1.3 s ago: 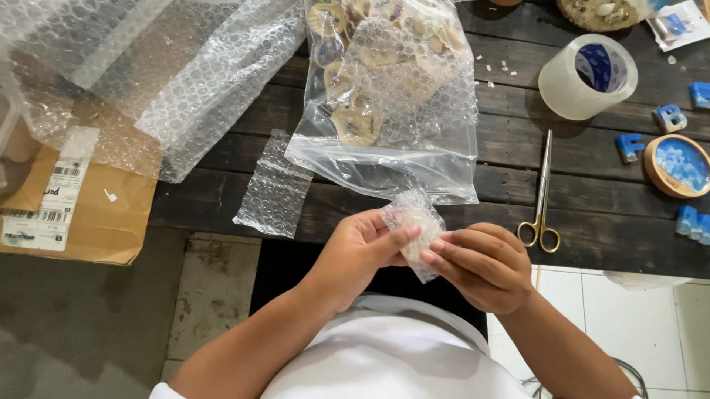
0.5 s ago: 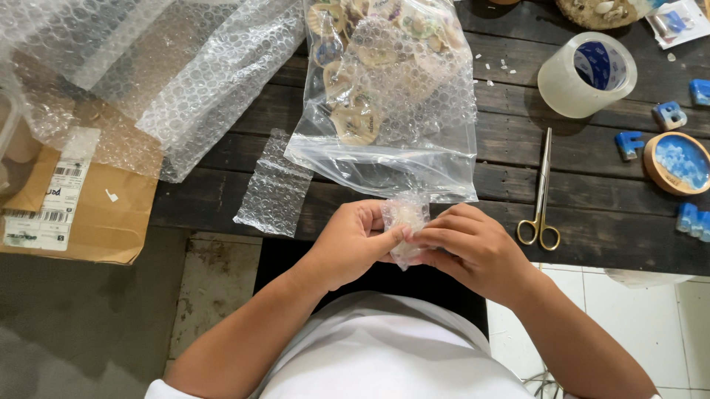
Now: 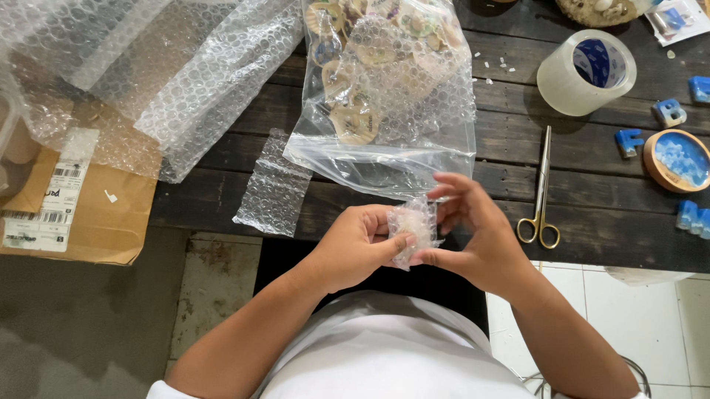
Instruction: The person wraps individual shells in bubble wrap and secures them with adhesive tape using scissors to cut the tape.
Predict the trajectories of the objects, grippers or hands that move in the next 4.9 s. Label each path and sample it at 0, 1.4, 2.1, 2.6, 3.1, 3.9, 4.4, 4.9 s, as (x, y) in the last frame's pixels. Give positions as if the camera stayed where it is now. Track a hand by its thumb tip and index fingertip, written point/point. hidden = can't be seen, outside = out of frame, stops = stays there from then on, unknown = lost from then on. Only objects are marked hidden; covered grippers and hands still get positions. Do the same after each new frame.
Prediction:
bubble-wrapped shell: (413, 229) (417, 245) (422, 246) (420, 244) (420, 242) (413, 227) (416, 216) (407, 202)
roll of clear tape: (586, 72) (586, 72) (586, 72) (586, 72) (586, 72) (586, 72) (572, 93) (488, 174)
left hand: (411, 239)/(417, 222) (410, 267)/(421, 239) (417, 253)/(420, 219) (414, 253)/(415, 221) (421, 276)/(417, 221) (407, 243)/(407, 223) (412, 234)/(411, 216) (399, 220)/(401, 196)
right hand: (413, 259)/(438, 177) (422, 237)/(415, 226) (439, 235)/(426, 230) (422, 274)/(418, 229) (430, 251)/(425, 226) (580, 127)/(552, 138) (555, 149)/(582, 128) (485, 234)/(502, 204)

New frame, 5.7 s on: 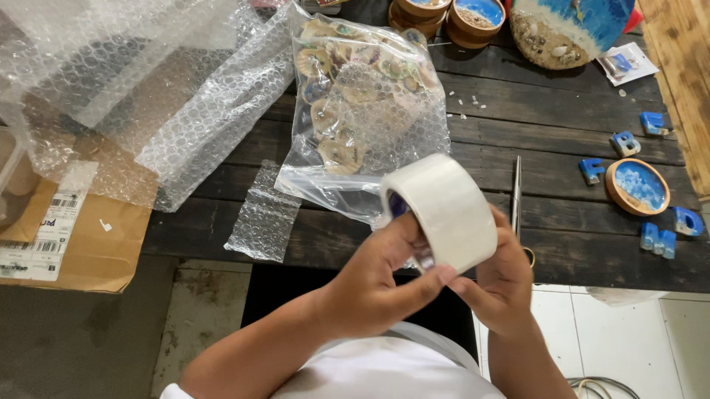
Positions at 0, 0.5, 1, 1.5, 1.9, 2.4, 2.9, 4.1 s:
roll of clear tape: (439, 214) (428, 232) (403, 223) (385, 215) (423, 228) (426, 239) (432, 208) (484, 229)
left hand: (449, 272)/(471, 224) (456, 300)/(462, 248) (447, 278)/(423, 251) (419, 247)/(393, 246) (437, 240)/(401, 217) (432, 238)/(444, 205) (480, 250)/(468, 170) (502, 192)/(549, 193)
right hand: (455, 279)/(468, 241) (465, 284)/(464, 249) (477, 256)/(464, 246) (460, 241)/(457, 235) (475, 228)/(471, 210) (516, 259)/(530, 264) (521, 206)/(540, 184) (542, 184)/(572, 163)

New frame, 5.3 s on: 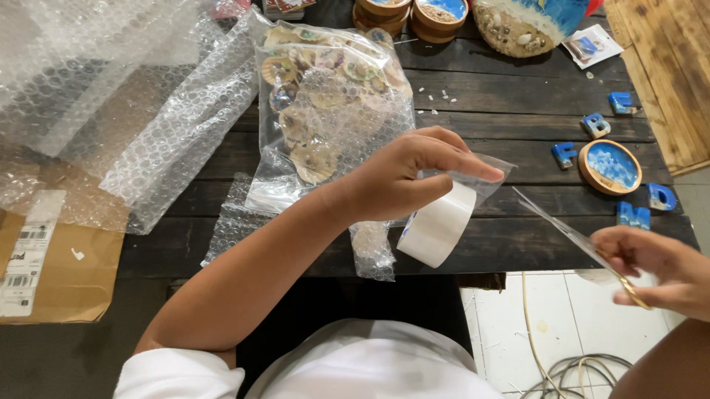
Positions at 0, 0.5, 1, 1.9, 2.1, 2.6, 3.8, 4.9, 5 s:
gold-handled scissors: (582, 245) (542, 215) (540, 213) (541, 215) (542, 215) (542, 215) (541, 209) (539, 202) (538, 199)
left hand: (446, 175)/(497, 175) (459, 213)/(501, 182) (455, 222)/(501, 170) (453, 224)/(503, 170) (454, 225)/(506, 171) (456, 228)/(506, 173) (456, 229)/(507, 169) stops
right hand: (609, 299)/(588, 249) (583, 274)/(564, 221) (589, 262)/(572, 219) (586, 262)/(571, 227) (589, 262)/(574, 223) (601, 246)/(581, 220) (596, 263)/(584, 198) (597, 260)/(572, 187) (593, 255)/(568, 185)

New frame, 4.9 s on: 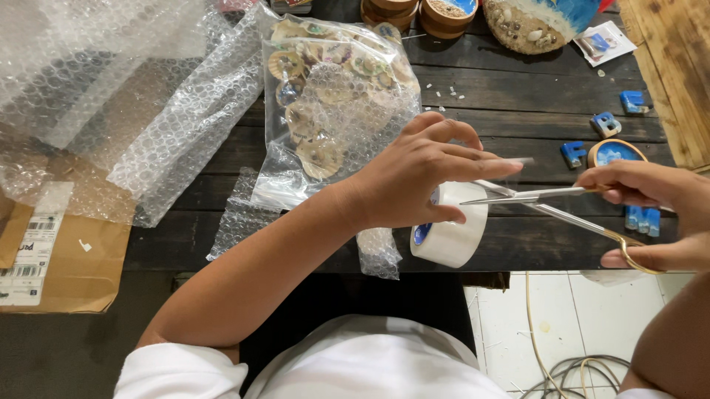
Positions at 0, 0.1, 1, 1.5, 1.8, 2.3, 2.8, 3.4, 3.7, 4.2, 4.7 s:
bubble-wrapped shell: (378, 248) (378, 248) (378, 248) (378, 248) (378, 248) (378, 248) (378, 248) (378, 248) (378, 248) (378, 248) (340, 261)
roll of clear tape: (449, 225) (449, 225) (450, 225) (451, 220) (451, 220) (451, 220) (451, 220) (456, 211) (483, 202) (464, 202) (464, 202)
gold-handled scissors: (549, 203) (548, 200) (532, 198) (549, 191) (537, 168) (495, 168) (491, 169) (449, 157) stops
cut strip of clear tape: hidden hidden (501, 165) (514, 141) (514, 101) (469, 109) (455, 121) (441, 126) (295, 191) (318, 218) (311, 226)
left hand: (463, 226)/(518, 165) (461, 227)/(516, 164) (464, 224)/(519, 163) (462, 226)/(522, 142) (466, 227)/(520, 106) (469, 224)/(475, 111) (475, 214)/(461, 119) (470, 208)/(443, 124) (307, 214)/(295, 170) (358, 247)/(317, 199) (367, 264)/(310, 218)
right hand: (605, 263)/(582, 188) (602, 258)/(578, 186) (590, 242)/(561, 188) (591, 226)/(562, 198) (551, 205)/(548, 188) (501, 195)/(511, 188) (506, 203)/(512, 197) (458, 249)/(462, 219) (472, 236)/(483, 209) (414, 234)/(411, 226) (392, 253)/(390, 234)

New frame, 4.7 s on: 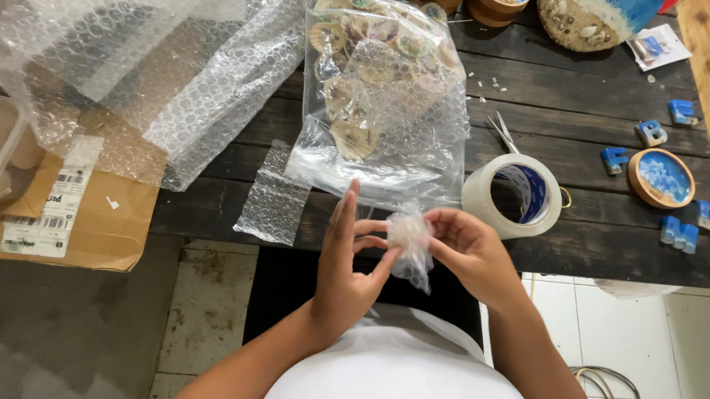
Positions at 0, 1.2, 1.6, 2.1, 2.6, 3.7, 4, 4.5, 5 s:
bubble-wrapped shell: (409, 241) (408, 240) (410, 241) (424, 240) (446, 245) (423, 241) (417, 241) (426, 248) (420, 245)
cut strip of clear tape: (348, 205) (353, 179) (356, 178) (366, 175) (394, 190) (377, 201) (372, 201) (389, 208) (388, 209)
left hand: (399, 250)/(352, 196) (413, 237)/(360, 159) (420, 239)/(362, 156) (430, 255)/(370, 156) (439, 313)/(399, 177) (416, 254)/(377, 174) (411, 248)/(376, 174) (420, 263)/(394, 188) (415, 253)/(399, 194)
right hand: (422, 242)/(421, 222) (432, 301)/(460, 232) (423, 268)/(420, 261) (431, 273)/(432, 261) (443, 272)/(460, 211) (433, 233)/(436, 211) (448, 235)/(428, 213) (446, 231)/(428, 227) (434, 228)/(431, 218)

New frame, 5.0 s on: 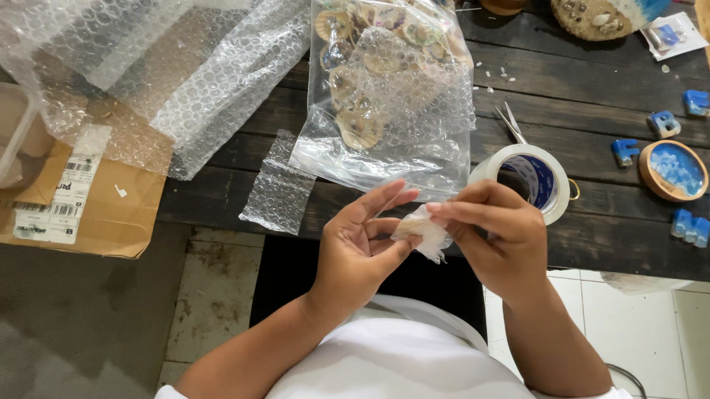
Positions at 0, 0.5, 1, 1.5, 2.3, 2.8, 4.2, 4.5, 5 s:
bubble-wrapped shell: (423, 232) (421, 223) (417, 222) (423, 224) (406, 210) (409, 204) (391, 185) (390, 184) (397, 196)
cut strip of clear tape: (392, 198) (393, 197) (394, 201) (423, 190) (451, 181) (419, 191) hidden hidden hidden
left hand: (419, 243)/(402, 183) (417, 242)/(406, 185) (411, 237)/(406, 189) (414, 234)/(412, 189) (402, 220)/(384, 197) (404, 215)/(390, 196) (388, 198)/(359, 146) (382, 196)/(367, 150) (394, 207)/(385, 171)
right hand: (438, 217)/(435, 207) (428, 246)/(426, 203) (422, 232)/(425, 210) (446, 184)/(431, 168) (485, 172)/(484, 164) (435, 181)/(440, 180) (400, 210)/(399, 171) (399, 214)/(401, 189) (417, 224)/(401, 204)

